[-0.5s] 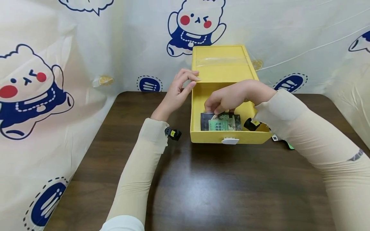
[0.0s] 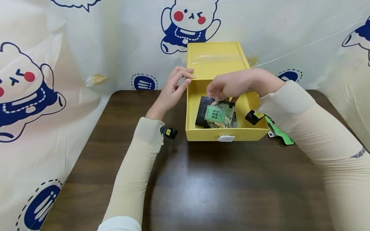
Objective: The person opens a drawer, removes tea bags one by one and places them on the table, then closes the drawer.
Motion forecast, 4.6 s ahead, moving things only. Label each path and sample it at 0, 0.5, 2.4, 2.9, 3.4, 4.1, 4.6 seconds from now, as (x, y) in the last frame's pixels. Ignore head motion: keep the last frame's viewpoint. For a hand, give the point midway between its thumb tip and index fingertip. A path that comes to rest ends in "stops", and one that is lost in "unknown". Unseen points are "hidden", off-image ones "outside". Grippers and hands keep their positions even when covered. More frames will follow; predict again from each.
dark tea bag with green label: (215, 114) (230, 100) hidden (294, 122) stops
right hand: (208, 101) (225, 84) unknown

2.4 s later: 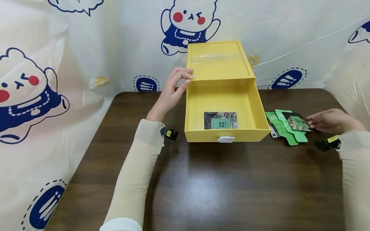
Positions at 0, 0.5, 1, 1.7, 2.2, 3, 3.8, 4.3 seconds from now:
dark tea bag with green label: (221, 121) (221, 121) (221, 121) (221, 121) (221, 121) (216, 122) (218, 120) (235, 100)

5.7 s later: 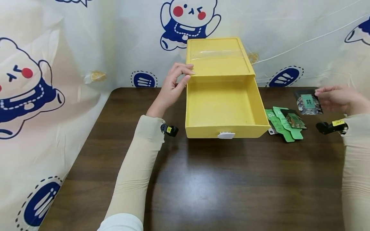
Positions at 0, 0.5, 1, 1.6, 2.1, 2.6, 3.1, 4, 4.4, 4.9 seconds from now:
yellow drawer with white handle: (227, 131) (227, 131) (227, 131) (227, 131) (227, 131) (225, 132) (226, 129) (220, 96) (219, 87) (219, 86)

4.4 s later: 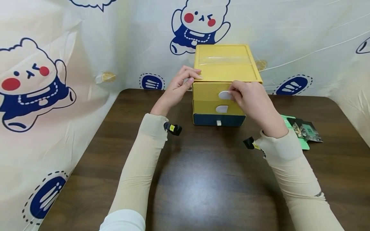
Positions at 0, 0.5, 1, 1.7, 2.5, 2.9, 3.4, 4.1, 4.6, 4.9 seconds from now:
yellow drawer with white handle: (220, 108) (220, 108) (220, 108) (219, 108) (222, 127) (222, 134) (225, 150) (225, 155) stops
left hand: (192, 78) (192, 79) (195, 83) stops
right hand: (224, 94) (225, 92) (225, 104) (222, 112) (226, 129) (230, 135) (234, 152) (230, 158) (227, 147) (221, 117)

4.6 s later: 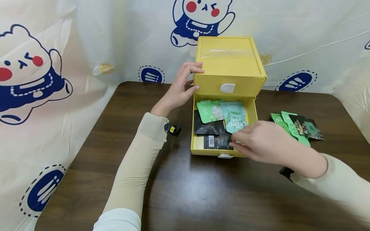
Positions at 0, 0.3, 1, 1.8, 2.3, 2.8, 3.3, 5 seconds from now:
light green tea pouch with white flowers: (212, 112) (212, 112) (208, 114) (215, 120) (214, 120) (219, 114) (234, 97) (314, 121)
right hand: (229, 145) (223, 114) (198, 110) (200, 116) (199, 111) (211, 95) (239, 79) (328, 119)

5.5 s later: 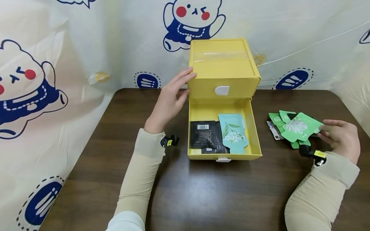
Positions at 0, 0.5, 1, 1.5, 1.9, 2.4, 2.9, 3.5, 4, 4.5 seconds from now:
light green tea pouch with white flowers: (297, 124) (287, 128) stops
black tea bag with barcode: (204, 135) (204, 135) (204, 135) (204, 135) (204, 135) (204, 135) (202, 141) (203, 140) (202, 137) (217, 115)

